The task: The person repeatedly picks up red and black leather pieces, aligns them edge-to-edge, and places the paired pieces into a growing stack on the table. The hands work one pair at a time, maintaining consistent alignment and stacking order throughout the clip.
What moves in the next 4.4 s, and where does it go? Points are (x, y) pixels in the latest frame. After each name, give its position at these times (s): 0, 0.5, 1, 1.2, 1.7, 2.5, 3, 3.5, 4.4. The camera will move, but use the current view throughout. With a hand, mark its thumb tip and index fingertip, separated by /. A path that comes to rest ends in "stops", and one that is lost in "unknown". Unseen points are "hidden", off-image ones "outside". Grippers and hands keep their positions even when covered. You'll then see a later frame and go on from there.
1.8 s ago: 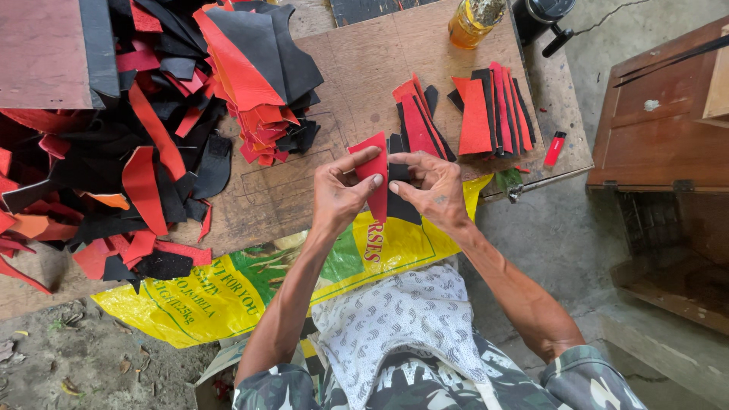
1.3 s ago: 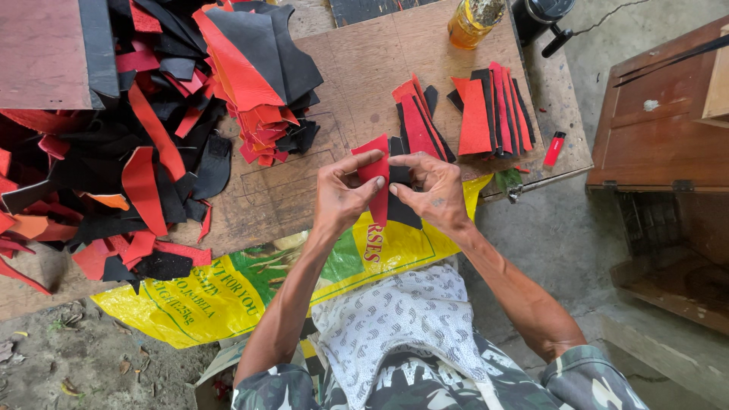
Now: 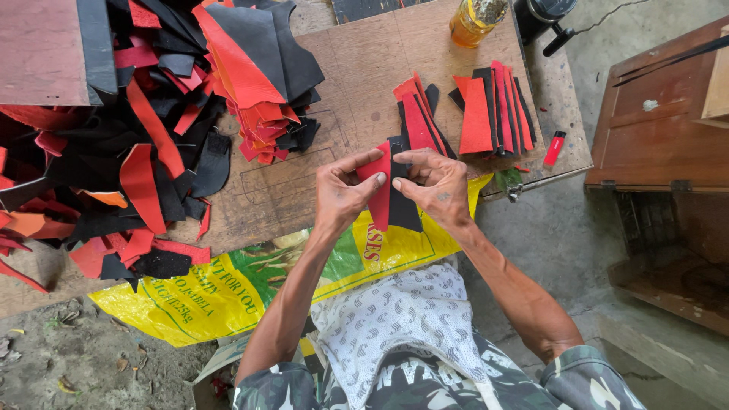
red tapered leather piece: (377, 182) (377, 184) (375, 187) (375, 188) (375, 191) (378, 193) (378, 194) (375, 197) (374, 202)
black tapered leather piece: (403, 198) (398, 199) (398, 203) (398, 204) (398, 207) (399, 211) stops
right hand: (397, 182)/(397, 157) (399, 177)/(399, 155) (398, 178)/(397, 156) (398, 178)/(397, 156) (397, 180)/(396, 159) (405, 165)/(409, 143) (405, 166)/(410, 146) (401, 169)/(405, 145) (396, 171)/(404, 143)

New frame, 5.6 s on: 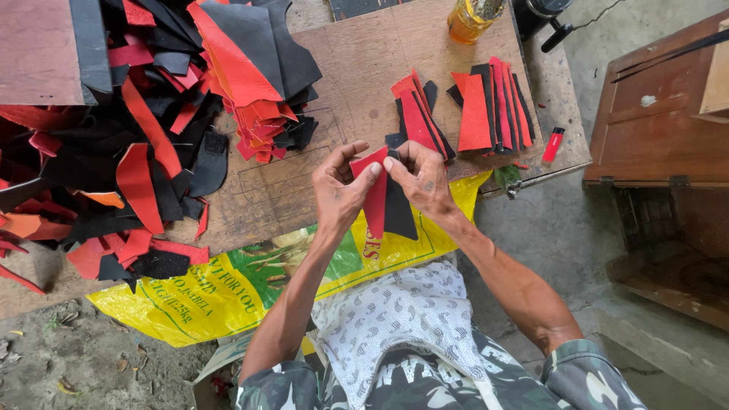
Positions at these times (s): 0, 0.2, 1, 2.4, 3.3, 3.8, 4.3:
red tapered leather piece: (372, 189) (366, 184) (370, 189) (357, 172) (355, 163) (348, 155) (343, 175)
black tapered leather piece: (398, 202) (391, 198) (396, 199) (384, 184) (383, 169) (378, 162) (374, 179)
left hand: (378, 167)/(368, 148) (374, 168)/(363, 145) (376, 169)/(367, 151) (362, 156)/(357, 145) (369, 158)/(361, 142) (365, 159)/(355, 142) (353, 154)/(340, 137)
right hand: (388, 159)/(393, 166) (395, 156)/(388, 158) (388, 167)/(392, 173) (375, 179)/(365, 162) (373, 184)/(370, 183) (371, 194)/(375, 203) (373, 212)/(378, 214)

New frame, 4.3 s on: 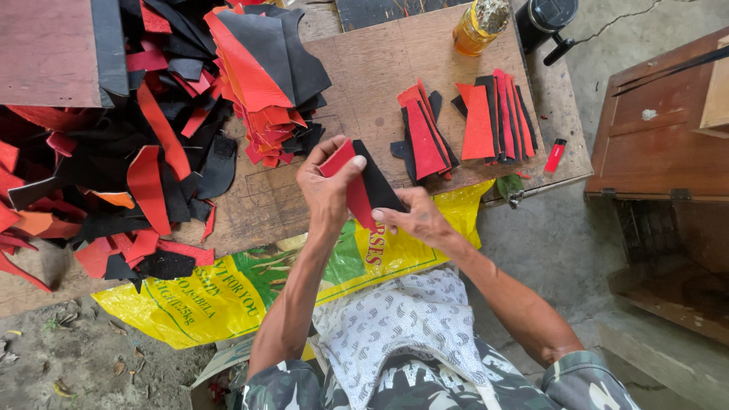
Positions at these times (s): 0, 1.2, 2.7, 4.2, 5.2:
red tapered leather piece: (349, 179) (395, 165) (308, 56) (285, 61) (285, 61)
black tapered leather piece: (378, 183) (375, 141) (254, 39) (246, 53) (246, 53)
crimson tapered leather piece: (424, 141) (424, 141) (424, 141) (428, 122) (365, 176)
black leather strip: hidden hidden hidden (433, 123) (389, 186)
left hand: (359, 158)/(346, 141) (371, 193)/(366, 172) (280, 77)/(271, 56) (427, 167)/(431, 145) (364, 168)/(372, 162)
right hand: (377, 216)/(381, 218) (395, 157)/(392, 137) (408, 166)/(426, 114) (465, 156)/(468, 128) (391, 189)/(390, 146)

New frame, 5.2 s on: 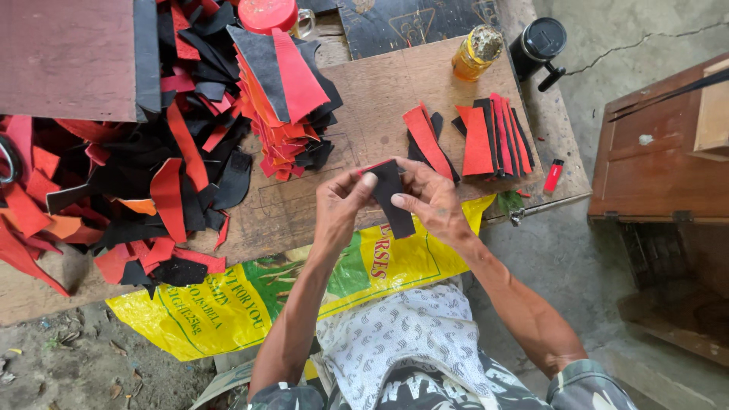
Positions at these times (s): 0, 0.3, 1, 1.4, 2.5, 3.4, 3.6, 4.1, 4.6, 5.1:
crimson tapered leather piece: (371, 180) (369, 186) (354, 184) (364, 178) (368, 170) (368, 170) (367, 170) stops
black leather strip: (393, 197) (386, 202) (425, 159) (404, 173) stops
left hand: (369, 179)/(376, 174) (359, 182)/(370, 180) (347, 181)/(329, 160) (375, 195)/(363, 165) (379, 216)/(367, 157) (380, 218)/(366, 157) (381, 217)/(364, 155) (385, 217)/(363, 155) (385, 215)/(362, 154) (380, 210)/(356, 157)
right hand: (394, 199)/(393, 159) (391, 203)/(395, 166) (430, 175)/(425, 161) (402, 200)/(400, 171) (394, 206)/(396, 168) (393, 208)/(392, 168) (393, 208)/(391, 168) (395, 207)/(394, 166) (395, 207)/(393, 167) (394, 213)/(389, 175)

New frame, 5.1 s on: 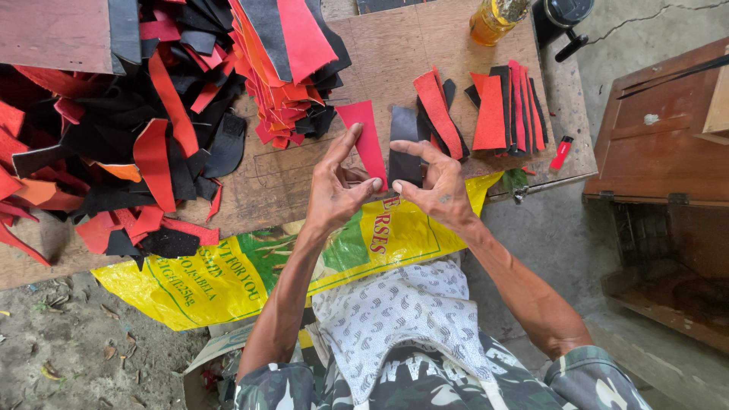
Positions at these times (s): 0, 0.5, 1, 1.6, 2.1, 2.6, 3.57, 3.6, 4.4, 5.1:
crimson tapered leather piece: (364, 141) (366, 145) (366, 148) (376, 153) (377, 157) (377, 166) (377, 176) (378, 176) (376, 178) (377, 186)
black leather strip: (406, 146) (402, 148) (403, 152) (412, 158) (409, 161) (407, 171) (406, 181) (406, 181) (405, 184) (402, 192)
left hand: (380, 183)/(357, 123) (380, 187)/(360, 128) (379, 183)/(367, 139) (387, 181)/(381, 144) (386, 184)/(382, 147) (384, 184)/(378, 151) stops
right hand: (396, 187)/(393, 146) (393, 192)/(389, 148) (395, 188)/(392, 153) (402, 186)/(400, 153) (400, 188)/(398, 157) stops

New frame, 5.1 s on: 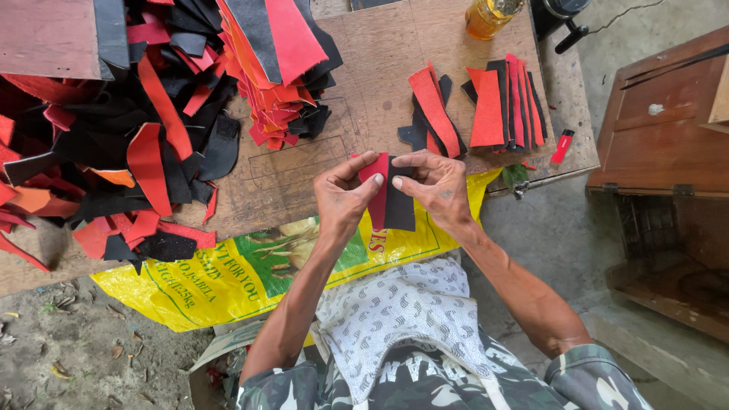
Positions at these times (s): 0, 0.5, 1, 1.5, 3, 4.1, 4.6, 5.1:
right hand: (397, 181)/(397, 163) (397, 178)/(398, 163) (395, 177)/(398, 165) (394, 178)/(394, 164) (393, 180)/(396, 143) (390, 186)/(392, 145) (393, 182)/(396, 137) (393, 178)/(393, 151)

